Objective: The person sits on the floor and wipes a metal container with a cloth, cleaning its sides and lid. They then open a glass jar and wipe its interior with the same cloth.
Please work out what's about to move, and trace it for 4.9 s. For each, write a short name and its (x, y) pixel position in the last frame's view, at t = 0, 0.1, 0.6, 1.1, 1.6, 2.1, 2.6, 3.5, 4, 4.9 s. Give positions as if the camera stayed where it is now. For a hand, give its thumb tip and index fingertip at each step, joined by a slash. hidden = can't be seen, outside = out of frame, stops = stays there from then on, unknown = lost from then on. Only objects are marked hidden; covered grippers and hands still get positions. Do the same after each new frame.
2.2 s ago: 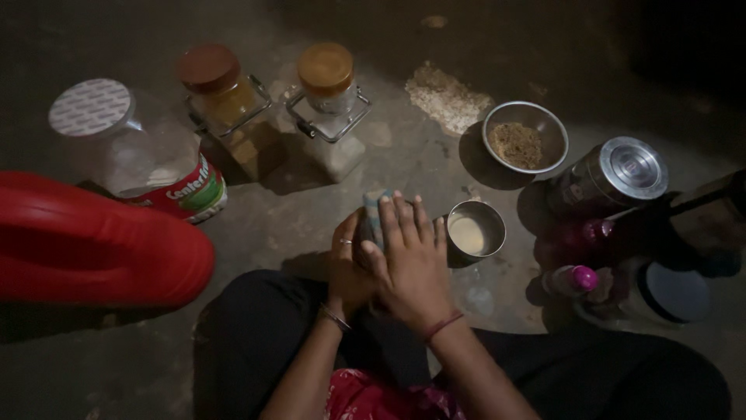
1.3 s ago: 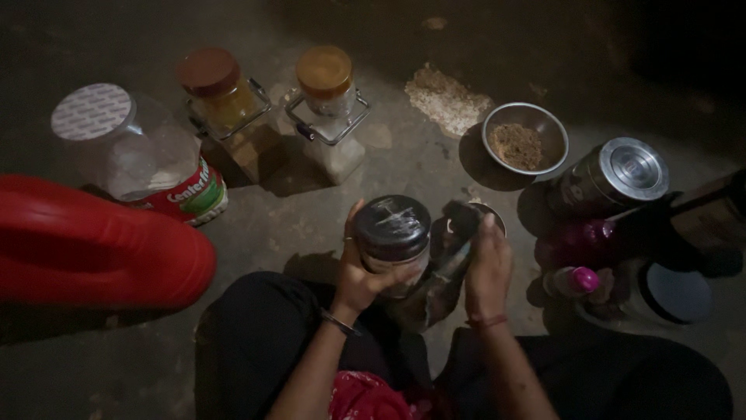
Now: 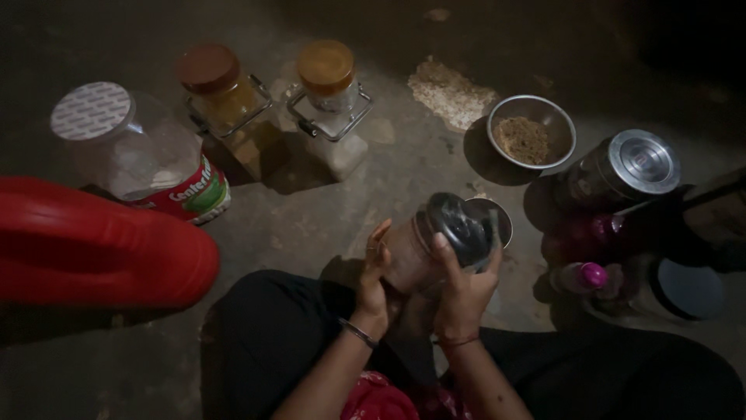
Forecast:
labelled jar with dark metallic lid: (434, 243) (429, 249) (426, 261) (430, 266) (433, 261) (428, 254) (440, 248) (450, 251) (449, 271) (465, 294)
blue-grey patterned cloth: (487, 239) (482, 242) (440, 341) (450, 337) (442, 319) (440, 319) (453, 316) (451, 314) (468, 330) (515, 329)
left hand: (388, 247)/(388, 221) (382, 247)/(386, 222) (382, 233)/(420, 234) (390, 231)/(435, 235) (375, 255)/(400, 236) (351, 238)/(406, 217) (393, 268)/(408, 239) (428, 302)/(406, 225) (442, 330)/(427, 236) (462, 337)/(452, 252)
right hand: (435, 241)/(482, 216) (424, 250)/(478, 223) (418, 303)/(452, 215) (440, 305)/(446, 219) (422, 286)/(458, 227) (421, 284)/(461, 205) (456, 277)/(466, 208) (453, 265)/(480, 221) (459, 287)/(480, 238) (494, 219)/(462, 230)

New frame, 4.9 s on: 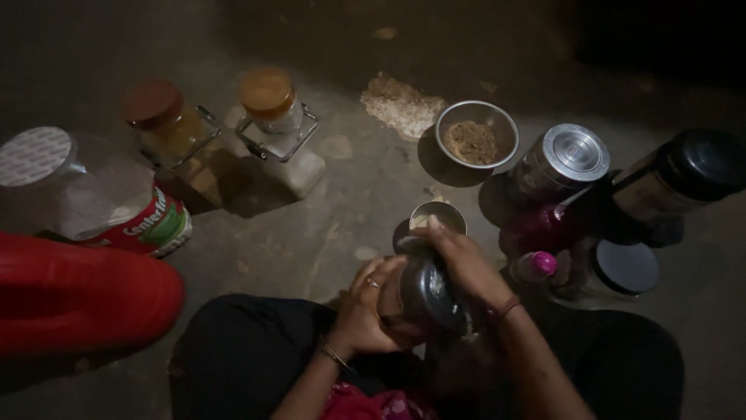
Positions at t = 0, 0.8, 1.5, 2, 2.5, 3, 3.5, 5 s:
labelled jar with dark metallic lid: (417, 297) (344, 247) (327, 253) (328, 254) (337, 256) (335, 248) (330, 255) (334, 261)
blue-grey patterned cloth: (464, 327) (425, 285) (367, 287) (367, 301) (386, 292) (377, 278) (323, 225) (367, 291)
left hand: (419, 341)/(401, 259) (332, 264)/(341, 244) (317, 269)/(332, 252) (320, 275)/(332, 253) (330, 282)/(342, 256) (332, 276)/(337, 256) (313, 288)/(333, 249) (301, 273)/(314, 247)
right hand: (433, 223)/(411, 236) (439, 254)/(443, 247) (370, 290)/(377, 268) (370, 300)/(376, 284) (386, 282)/(396, 269) (374, 293)/(388, 262) (305, 291)/(322, 236) (341, 300)/(366, 228)

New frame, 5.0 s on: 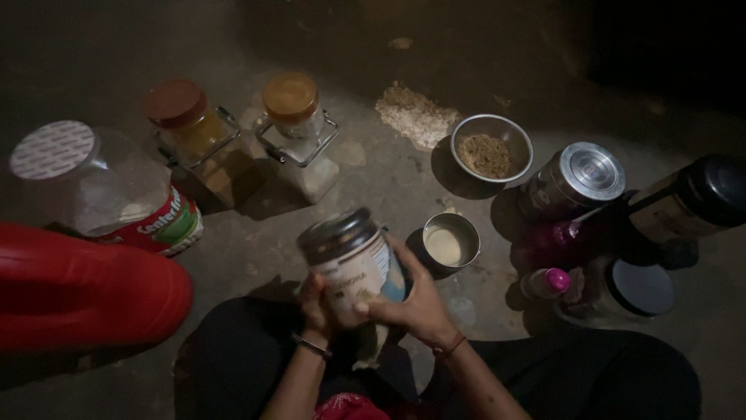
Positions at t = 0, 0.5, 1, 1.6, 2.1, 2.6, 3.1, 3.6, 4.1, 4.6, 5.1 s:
labelled jar with dark metallic lid: (352, 266) (351, 259) (356, 270) (340, 255) (348, 264) (351, 261) (344, 259) (354, 271) (350, 265) (352, 271) (343, 257)
blue-grey patterned cloth: (388, 297) (379, 244) (386, 329) (375, 255) (377, 332) (385, 263) (365, 238) (389, 267) (379, 240) (387, 272) (375, 245)
left hand: (318, 276)/(329, 250) (339, 259)/(347, 243) (338, 289)/(342, 259) (324, 263)/(327, 246) (309, 270)/(334, 258) (342, 263)/(346, 245) (324, 268)/(344, 248) (341, 271)/(342, 251) (339, 269)/(344, 245) (328, 279)/(338, 254) (328, 266)/(342, 245)
right hand: (364, 306)/(387, 234) (341, 304)/(360, 252) (399, 231)/(374, 235) (356, 297)/(378, 258) (371, 289)/(388, 250) (354, 309)/(385, 258) (339, 279)/(365, 230) (369, 272)/(391, 232) (357, 281)/(382, 232) (356, 300)/(387, 231) (355, 287)/(378, 232)

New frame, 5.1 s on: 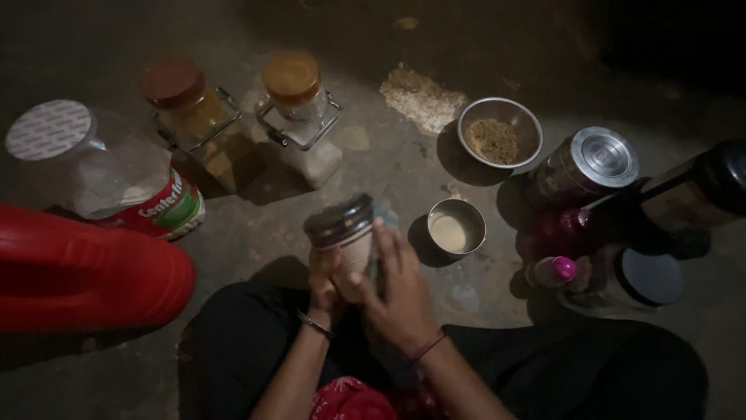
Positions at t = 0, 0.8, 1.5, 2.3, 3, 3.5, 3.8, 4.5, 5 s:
labelled jar with dark metallic lid: (347, 245) (357, 251) (376, 249) (385, 262) (381, 264) (381, 266) (375, 254) (387, 256) (376, 256)
blue-grey patterned cloth: (381, 233) (394, 233) (378, 225) (399, 316) (415, 323) (392, 305) (387, 311) (398, 242) (405, 288)
left hand: (333, 254)/(346, 233) (357, 262)/(361, 235) (383, 256)/(366, 218) (405, 292)/(367, 225) (395, 281)/(371, 232) (394, 275)/(369, 231) (384, 265)/(358, 220) (398, 275)/(357, 207) (393, 269)/(349, 214)
right hand: (359, 275)/(384, 220) (375, 264)/(394, 221) (376, 264)/(383, 225) (409, 223)/(413, 232) (365, 276)/(369, 226) (364, 221)/(391, 227) (358, 251)/(371, 215) (395, 285)/(366, 266) (370, 220)/(391, 236)

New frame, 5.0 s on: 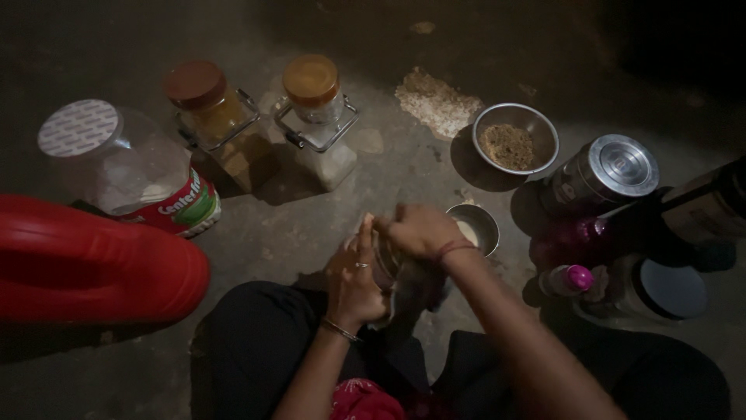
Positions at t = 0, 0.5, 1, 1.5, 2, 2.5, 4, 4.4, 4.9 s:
labelled jar with dark metallic lid: (386, 257) (384, 246) (391, 244) (399, 234) (380, 267) (383, 255) (380, 260) (372, 260) (374, 246)
blue-grey patterned cloth: (414, 289) (411, 289) (412, 288) (450, 208) (400, 304) (406, 323) (402, 245) (395, 280) (387, 321)
left hand: (402, 270)/(360, 214) (389, 259)/(360, 214) (381, 256)/(362, 213) (351, 246)/(325, 192) (352, 226)/(382, 222) (356, 234)/(367, 216) (349, 238)/(368, 218) (338, 241)/(351, 217) (328, 239)/(336, 216)
right hand: (379, 221)/(400, 236) (377, 207)/(405, 245) (378, 225)/(414, 221) (411, 272)/(435, 196) (375, 303)/(382, 237) (378, 280)/(399, 228) (380, 301)/(377, 251) (369, 292)/(399, 228) (367, 261)/(418, 221)

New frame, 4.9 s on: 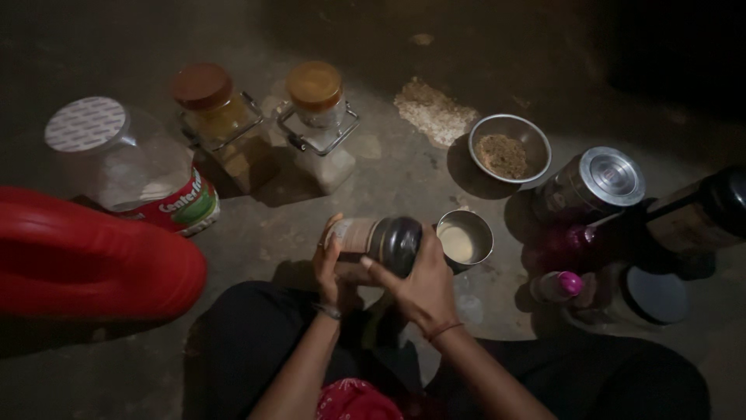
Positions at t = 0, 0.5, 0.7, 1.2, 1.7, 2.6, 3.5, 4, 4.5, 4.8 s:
labelled jar with dark metallic lid: (375, 247) (372, 241) (386, 249) (456, 265) (584, 267) (713, 267) (705, 280) stops
blue-grey patterned cloth: (387, 321) (437, 283) (428, 292) (452, 337) (575, 344) (667, 354) (645, 335) (534, 278) (472, 280) (464, 282)
left hand: (331, 240)/(338, 218) (323, 230)/(344, 216) (336, 235)/(375, 231) (402, 249)/(411, 233) (580, 309)/(575, 220) (734, 310)/(701, 219) (667, 294)/(638, 230) (502, 237)/(488, 221) (394, 138)/(311, 105) (385, 109)/(313, 68)
right hand: (369, 262)/(419, 224) (441, 271)/(448, 220) (410, 290)/(445, 226) (450, 301)/(476, 253) (613, 295)/(624, 268) outside (703, 308)/(709, 292) (539, 288)/(564, 226) (472, 284)/(487, 244) (470, 291)/(481, 255)

